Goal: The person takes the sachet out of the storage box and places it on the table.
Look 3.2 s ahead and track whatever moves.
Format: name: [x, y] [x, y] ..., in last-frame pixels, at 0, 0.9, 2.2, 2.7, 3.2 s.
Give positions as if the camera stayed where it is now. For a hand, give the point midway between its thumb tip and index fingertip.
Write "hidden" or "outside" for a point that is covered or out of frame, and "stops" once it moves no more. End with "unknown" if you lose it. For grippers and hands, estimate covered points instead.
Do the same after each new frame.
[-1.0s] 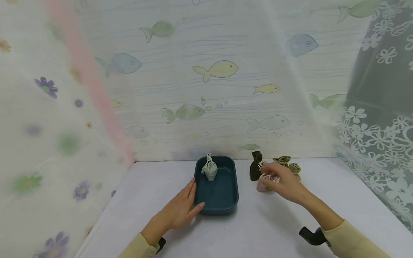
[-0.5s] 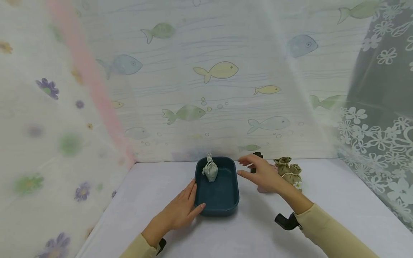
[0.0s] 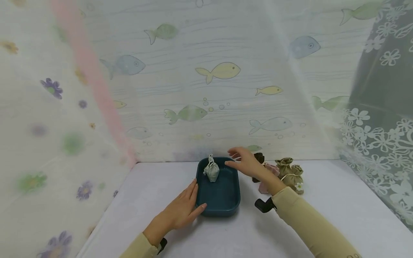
pale green drawstring sachet: [212, 171] [212, 171] [219, 169] [231, 178] [268, 194]
right hand: [225, 157] [211, 165] [218, 164] [231, 172] [266, 191]

